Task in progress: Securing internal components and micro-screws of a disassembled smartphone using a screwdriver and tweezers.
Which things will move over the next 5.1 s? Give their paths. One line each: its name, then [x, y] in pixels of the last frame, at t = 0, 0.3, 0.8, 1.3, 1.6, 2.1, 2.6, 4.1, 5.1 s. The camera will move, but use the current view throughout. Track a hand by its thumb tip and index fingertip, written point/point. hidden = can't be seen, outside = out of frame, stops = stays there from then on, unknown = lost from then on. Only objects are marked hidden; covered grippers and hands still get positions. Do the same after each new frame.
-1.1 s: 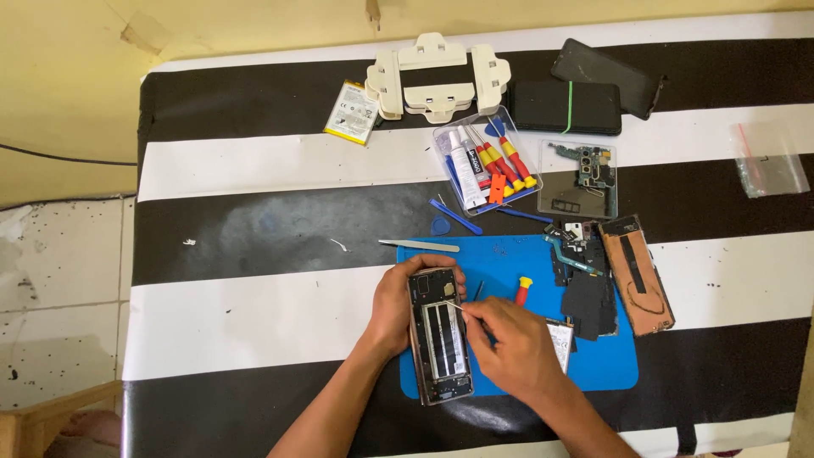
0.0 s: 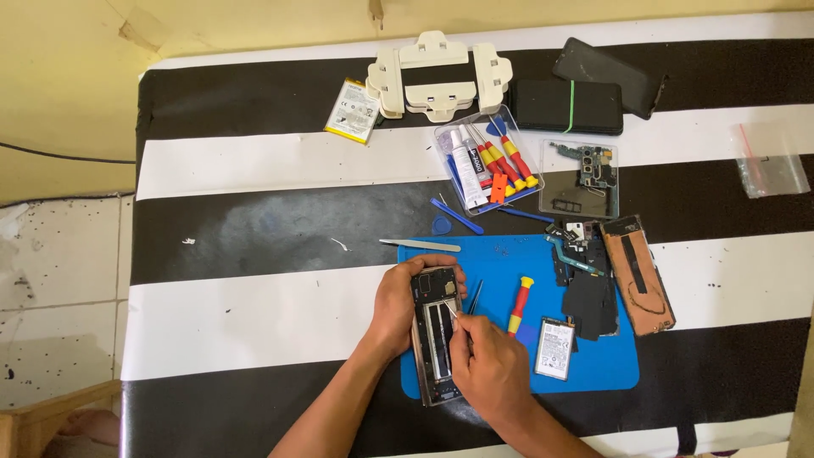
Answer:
thin black-handled screwdriver: [466, 333] [487, 322] [492, 308] [468, 318] [465, 319] [463, 313] [464, 312] [458, 328] [457, 327]
right hand: [455, 329]/[460, 322] [472, 327]/[473, 310] [490, 314]/[483, 299] [456, 318]/[453, 313] [452, 320]/[449, 313] [449, 315]/[451, 309] [447, 311]/[456, 310] [444, 329]/[457, 318] [443, 328]/[454, 317]

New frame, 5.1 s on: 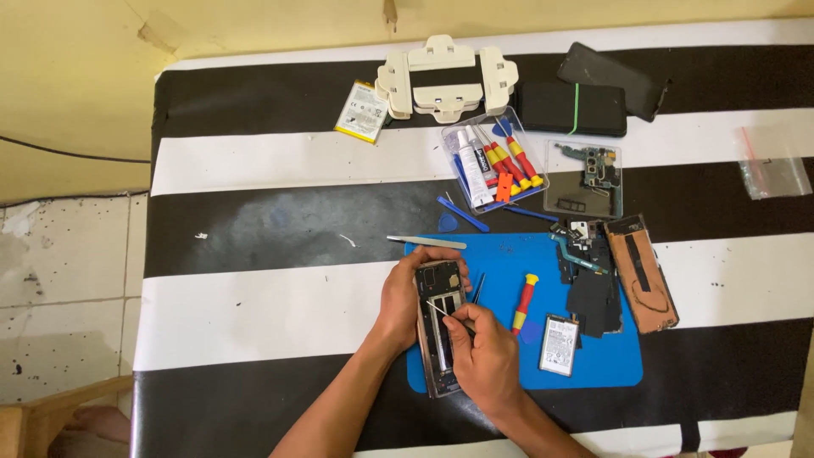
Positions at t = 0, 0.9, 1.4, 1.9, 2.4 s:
opened smartphone frame: [445, 328] [440, 331] [439, 331] [444, 309] [445, 313]
thin black-handled screwdriver: [462, 323] [460, 323] [455, 325] [438, 333] [426, 322]
left hand: [422, 246]/[458, 257] [409, 242]/[458, 259] [409, 246]/[456, 258] [408, 261]/[445, 253] [403, 269]/[440, 252]
right hand: [448, 324]/[458, 314] [451, 322]/[454, 315] [447, 326]/[452, 316] [429, 336]/[441, 327] [418, 324]/[428, 318]

